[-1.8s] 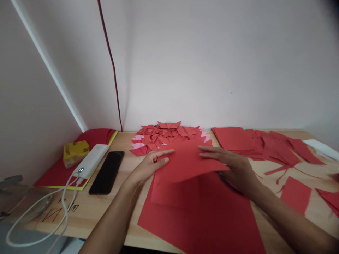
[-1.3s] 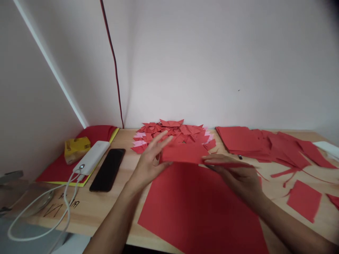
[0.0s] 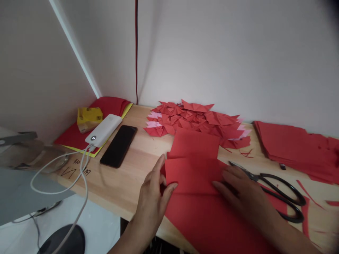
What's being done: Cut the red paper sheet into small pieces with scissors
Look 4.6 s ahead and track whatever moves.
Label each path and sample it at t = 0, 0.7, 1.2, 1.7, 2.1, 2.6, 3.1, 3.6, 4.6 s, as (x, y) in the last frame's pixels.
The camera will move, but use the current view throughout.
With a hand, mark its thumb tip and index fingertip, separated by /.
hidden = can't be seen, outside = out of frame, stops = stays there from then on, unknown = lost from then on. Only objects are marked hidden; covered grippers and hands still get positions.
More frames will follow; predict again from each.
left hand: (173, 183)/(163, 156) (171, 181)/(176, 169) (171, 179)/(178, 173) (169, 182)/(177, 173) (168, 183)/(178, 173) (169, 183)/(178, 173) (169, 180)/(179, 172) (171, 179)/(179, 172) (179, 186)/(189, 178)
right hand: (216, 180)/(225, 192) (216, 176)/(220, 185) (216, 174)/(221, 185) (215, 172)/(220, 183) (215, 172)/(221, 183) (215, 172)/(221, 183) (216, 174)/(221, 185) (216, 172)/(221, 183) (223, 175)/(213, 155)

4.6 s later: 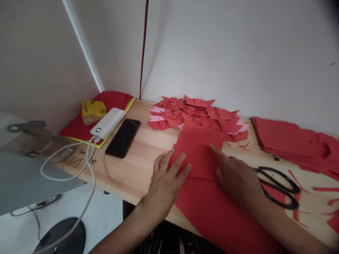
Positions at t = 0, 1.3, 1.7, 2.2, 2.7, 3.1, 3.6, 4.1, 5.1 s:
left hand: (181, 174)/(190, 167) (171, 188)/(188, 179) (185, 199)/(190, 180) (186, 200)/(188, 180) (184, 198)/(187, 180) (179, 196)/(184, 179) stops
right hand: (222, 165)/(213, 147) (198, 205)/(198, 178) (196, 205)/(198, 178) (216, 206)/(223, 180) (186, 209)/(184, 179) (215, 206)/(220, 180) (192, 213)/(191, 182) (202, 208)/(201, 179) (190, 207)/(187, 177)

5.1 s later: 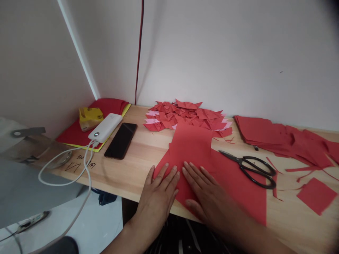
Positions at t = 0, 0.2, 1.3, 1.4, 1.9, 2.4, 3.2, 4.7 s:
small red paper sheet: (190, 157) (190, 158) (189, 157) (191, 156) (191, 156) (192, 150) (204, 136) (201, 140)
left hand: (176, 188)/(181, 173) (172, 184)/(179, 172) (175, 169)/(177, 168) (175, 168)/(177, 168) (176, 168)/(178, 167) (175, 166)/(178, 160) (191, 134)/(187, 125) (194, 140)/(185, 148)
right hand: (188, 198)/(183, 171) (201, 187)/(195, 167) (206, 173)/(196, 172) (207, 172)/(197, 172) (207, 172)/(198, 172) (207, 166)/(200, 169) (219, 139)/(220, 145) (214, 142)/(213, 147)

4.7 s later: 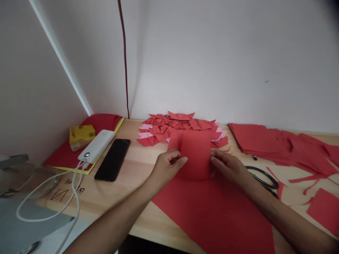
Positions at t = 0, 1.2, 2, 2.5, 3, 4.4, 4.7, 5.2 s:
small red paper sheet: (195, 155) (175, 141) (167, 135) (172, 137) (174, 138) (180, 140) stops
black-handled scissors: (258, 178) hidden (209, 176) (213, 178) (213, 173) stops
left hand: (188, 158)/(179, 167) (166, 142)/(165, 141) (157, 137)/(159, 134) (162, 140)/(162, 139) (167, 141)/(166, 140) (176, 149)/(173, 139) (174, 150)/(171, 139) (177, 153)/(174, 141)

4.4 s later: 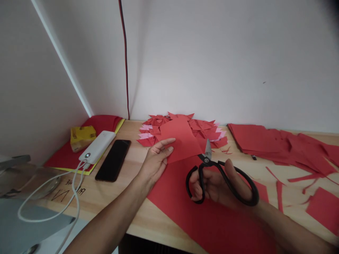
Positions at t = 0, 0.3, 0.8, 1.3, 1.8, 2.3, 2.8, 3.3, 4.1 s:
small red paper sheet: (180, 140) (178, 140) (180, 141) (179, 142) (177, 140) (180, 142) (181, 143) (182, 144) (184, 146)
left hand: (176, 149)/(173, 140) (174, 150)/(171, 140) (177, 153)/(174, 142) (177, 152)/(173, 141) (174, 150)/(172, 138) (177, 152)/(174, 139) (178, 152)/(175, 139) (178, 153)/(175, 138) (180, 155)/(178, 140)
right hand: (226, 156)/(194, 183) (228, 155)/(195, 179) (225, 159)/(195, 181) (223, 161)/(200, 186) (220, 161)/(205, 187) (223, 160)/(202, 185) (220, 161)/(206, 186) (223, 163)/(205, 186) (224, 159)/(207, 184)

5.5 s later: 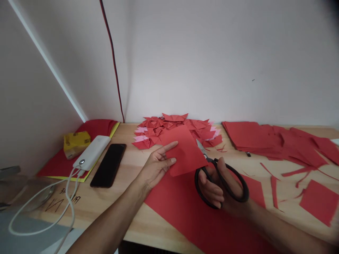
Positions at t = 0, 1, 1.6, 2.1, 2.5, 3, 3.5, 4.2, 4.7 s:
right hand: (218, 157)/(203, 184) (218, 158)/(198, 181) (215, 158)/(192, 180) (218, 157)/(195, 181) (215, 156)/(196, 183) (211, 155)/(192, 180) (218, 153)/(201, 183) (217, 156)/(200, 183) (217, 158)/(201, 184)

